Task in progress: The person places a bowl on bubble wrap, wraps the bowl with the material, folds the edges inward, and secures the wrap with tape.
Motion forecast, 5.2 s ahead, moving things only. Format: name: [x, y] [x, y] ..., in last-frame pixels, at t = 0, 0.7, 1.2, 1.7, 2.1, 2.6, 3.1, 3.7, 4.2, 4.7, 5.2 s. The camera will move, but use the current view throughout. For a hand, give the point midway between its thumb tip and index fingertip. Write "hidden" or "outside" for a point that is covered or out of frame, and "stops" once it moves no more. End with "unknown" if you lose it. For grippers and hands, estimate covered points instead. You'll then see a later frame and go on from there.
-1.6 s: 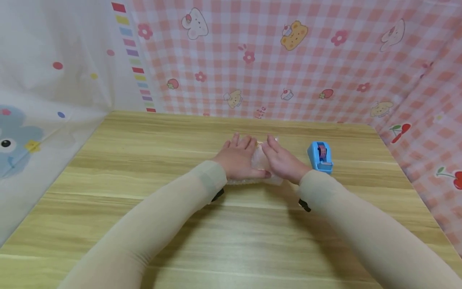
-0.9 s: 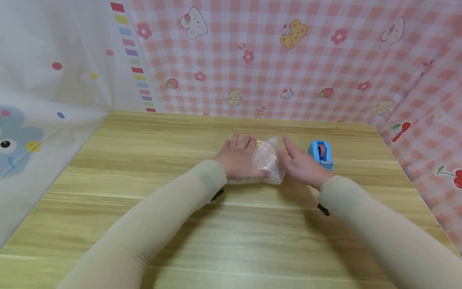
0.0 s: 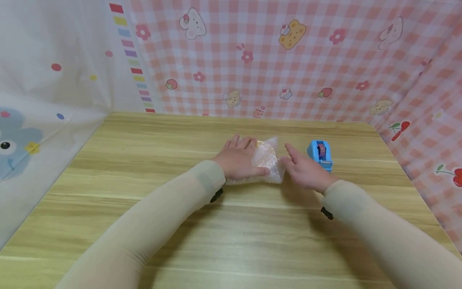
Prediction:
right hand: [279, 149] [315, 145] [325, 157] [322, 159] [320, 158] stops

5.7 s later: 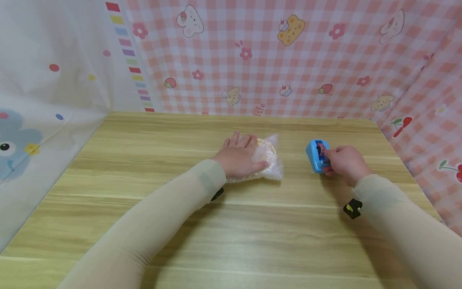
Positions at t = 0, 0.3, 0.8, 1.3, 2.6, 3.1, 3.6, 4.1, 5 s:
right hand: [320, 154] [321, 154] [319, 156] [319, 155] [321, 154] [324, 158] [324, 162] [324, 165] [324, 167]

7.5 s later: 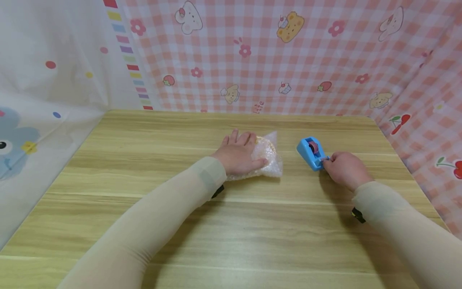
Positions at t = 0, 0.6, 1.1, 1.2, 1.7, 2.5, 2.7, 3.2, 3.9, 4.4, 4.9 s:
strip of clear tape: [325, 160] [326, 162] [317, 159] [314, 158] [294, 151] [270, 145] [265, 144] [259, 148] [259, 152] stops
right hand: [322, 165] [323, 168] [313, 164] [310, 163] [290, 154] [267, 146] [264, 145] [258, 147] [259, 151] stops

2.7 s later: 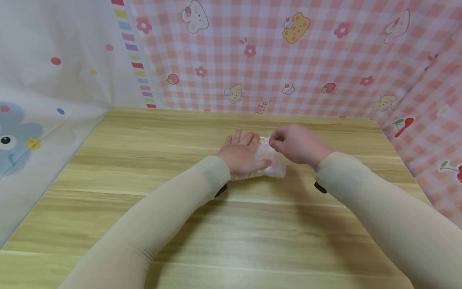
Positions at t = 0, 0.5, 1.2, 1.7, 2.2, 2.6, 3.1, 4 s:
strip of clear tape: [269, 144] [263, 148] [262, 152] [262, 153] [263, 153] [264, 153] [267, 153] [268, 153]

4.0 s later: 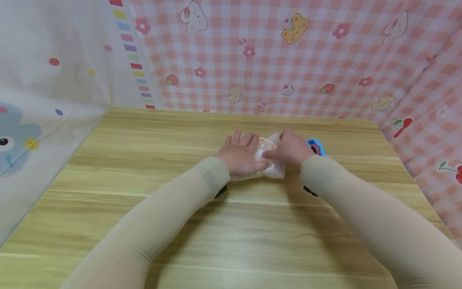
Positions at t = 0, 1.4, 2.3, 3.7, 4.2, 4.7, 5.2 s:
right hand: [269, 148] [279, 146] unknown

